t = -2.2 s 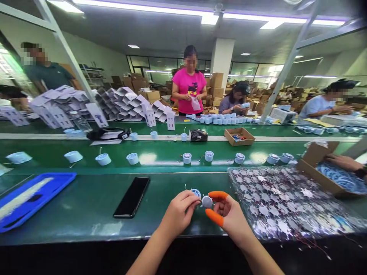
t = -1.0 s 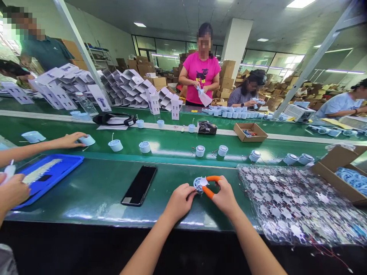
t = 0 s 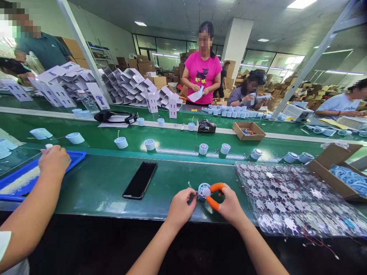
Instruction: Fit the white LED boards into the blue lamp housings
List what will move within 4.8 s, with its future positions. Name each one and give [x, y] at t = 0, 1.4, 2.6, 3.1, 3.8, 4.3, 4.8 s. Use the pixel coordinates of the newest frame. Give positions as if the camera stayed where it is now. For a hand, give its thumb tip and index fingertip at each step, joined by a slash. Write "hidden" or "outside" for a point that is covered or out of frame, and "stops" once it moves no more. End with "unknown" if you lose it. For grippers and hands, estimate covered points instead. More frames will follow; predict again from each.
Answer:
light blue round lamp housing: [204, 192] [207, 187] [206, 189] [206, 190] [207, 192] [207, 192] [217, 196]
white LED board with battery: [206, 192] [211, 184] [206, 186] [207, 187] [207, 190] [208, 191] [218, 200]
left hand: [196, 198]/[197, 198] [201, 186]/[199, 182] [200, 191]/[207, 185] [201, 190]/[207, 184] [202, 192]/[208, 188] [206, 201]/[210, 189] [216, 211]/[215, 189]
right hand: [209, 197]/[210, 190] [213, 191]/[213, 182] [212, 194]/[210, 189] [213, 195]/[210, 188] [213, 195]/[210, 187] [213, 196]/[210, 190] [218, 204]/[224, 181]

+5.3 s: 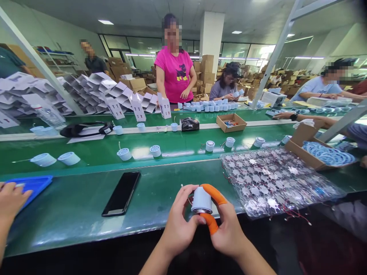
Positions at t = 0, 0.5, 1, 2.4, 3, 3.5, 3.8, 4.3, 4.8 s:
light blue round lamp housing: [201, 200] [204, 201] [199, 169] [192, 150] stops
white LED board with battery: [201, 211] [206, 192] [199, 166] [192, 147] stops
light blue round lamp housing: [155, 150] [155, 150] [155, 150] [181, 191] [186, 194] [193, 197] [192, 195] stops
white LED board with battery: hidden hidden hidden [234, 190] [207, 203] [202, 202] [197, 205] [196, 192] [194, 192]
left hand: [207, 214]/[200, 189] [209, 205]/[203, 193] [203, 174]/[200, 165] [180, 180]/[180, 183] [196, 203]/[208, 189] [185, 202]/[193, 195] [182, 205]/[195, 201] [185, 191]/[188, 189] [186, 195]/[194, 189]
right hand: [205, 214]/[206, 189] [239, 192]/[234, 188] [262, 200]/[252, 188] [235, 193]/[238, 188] [209, 207]/[207, 197] [201, 212]/[199, 199] [198, 215]/[196, 203] [198, 197]/[198, 192] [197, 199]/[192, 190]

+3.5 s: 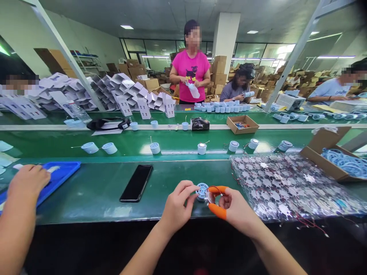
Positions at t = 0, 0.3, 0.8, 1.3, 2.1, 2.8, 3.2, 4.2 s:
light blue round lamp housing: [202, 192] [202, 190] [201, 191] [201, 190] [202, 191] [222, 193] [203, 143] [218, 142]
white LED board with battery: [210, 198] [206, 200] [204, 189] [203, 188] [202, 189] [214, 192] [202, 141] [219, 139]
light blue round lamp housing: [155, 147] [155, 147] [155, 147] [155, 147] [155, 147] [155, 147] [155, 147] [189, 143]
left hand: [195, 196]/[202, 190] [191, 199]/[204, 196] [193, 187]/[196, 185] [194, 191]/[202, 186] [191, 187]/[196, 180] [221, 204]/[224, 185] [203, 148]/[202, 140] [181, 147]/[177, 145]
right hand: [210, 207]/[208, 194] [207, 209]/[204, 198] [206, 194]/[206, 189] [205, 195]/[201, 186] [210, 193]/[209, 186] [226, 188]/[224, 181] [227, 187]/[222, 182] [223, 186]/[219, 181]

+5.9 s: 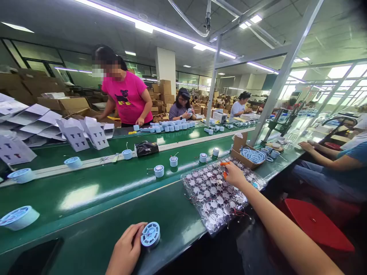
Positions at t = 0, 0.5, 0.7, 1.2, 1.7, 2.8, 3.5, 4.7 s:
white LED board with battery: hidden [207, 173] [192, 189] [171, 218] [167, 224] [164, 242] [162, 253] [152, 254]
left hand: [144, 228]/[148, 226] [163, 222]/[169, 206] [174, 219]/[174, 197] [167, 237]/[166, 220] [162, 244]/[160, 227] [157, 250]/[165, 234] [157, 262]/[162, 248] [142, 264]/[157, 246]
right hand: [227, 174]/[223, 168] [208, 177]/[208, 167] [194, 194]/[195, 180] [172, 228]/[173, 205] [169, 233]/[170, 212] [166, 253]/[165, 232] [162, 268]/[160, 247] [159, 253]/[160, 242]

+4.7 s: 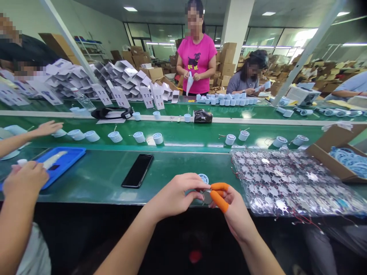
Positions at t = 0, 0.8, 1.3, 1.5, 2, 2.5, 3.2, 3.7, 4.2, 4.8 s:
white LED board with battery: [208, 191] [209, 182] [210, 186] [210, 185] [210, 188] [210, 187] [209, 188] [209, 188] [215, 188] [214, 189]
left hand: [201, 193]/[213, 188] [206, 189]/[206, 193] [206, 190]/[205, 198] [206, 190]/[207, 197] [205, 190]/[205, 197] [204, 190]/[208, 192] [199, 193]/[206, 186] [200, 193]/[205, 192] [205, 193]/[209, 192] [210, 197]/[211, 202]
right hand: [213, 193]/[212, 187] [212, 187]/[214, 181] [213, 190]/[218, 185] [214, 190]/[217, 185] [213, 193]/[216, 186] [213, 193]/[218, 187] [213, 193]/[219, 187] [212, 194]/[218, 188] stops

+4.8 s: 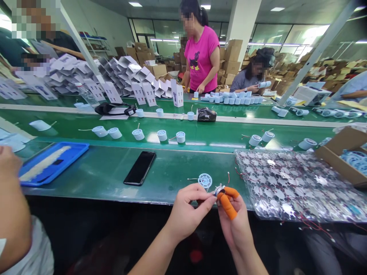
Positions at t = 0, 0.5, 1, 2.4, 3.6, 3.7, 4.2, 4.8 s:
light blue round lamp housing: [205, 181] [205, 181] [205, 181] [203, 180] [245, 167] [231, 145] [220, 134] [220, 134]
white LED board with battery: [219, 190] [218, 193] [217, 191] [204, 178] [245, 165] [233, 143] [221, 132] [221, 132]
light blue round lamp housing: [181, 137] [181, 137] [181, 137] [181, 137] [181, 137] [181, 137] [193, 137] [202, 178]
left hand: [215, 199]/[216, 203] [213, 198]/[213, 207] [208, 196]/[209, 201] [197, 180]/[204, 175] [237, 170]/[239, 158] [231, 150]/[229, 142] [206, 137]/[198, 133] [210, 176]/[211, 169]
right hand: [224, 197]/[226, 190] [221, 198]/[226, 192] [220, 198]/[225, 192] [207, 183]/[203, 180] [254, 184]/[257, 172] [273, 184]/[272, 176] [318, 173]/[322, 175] [318, 191]/[318, 185]

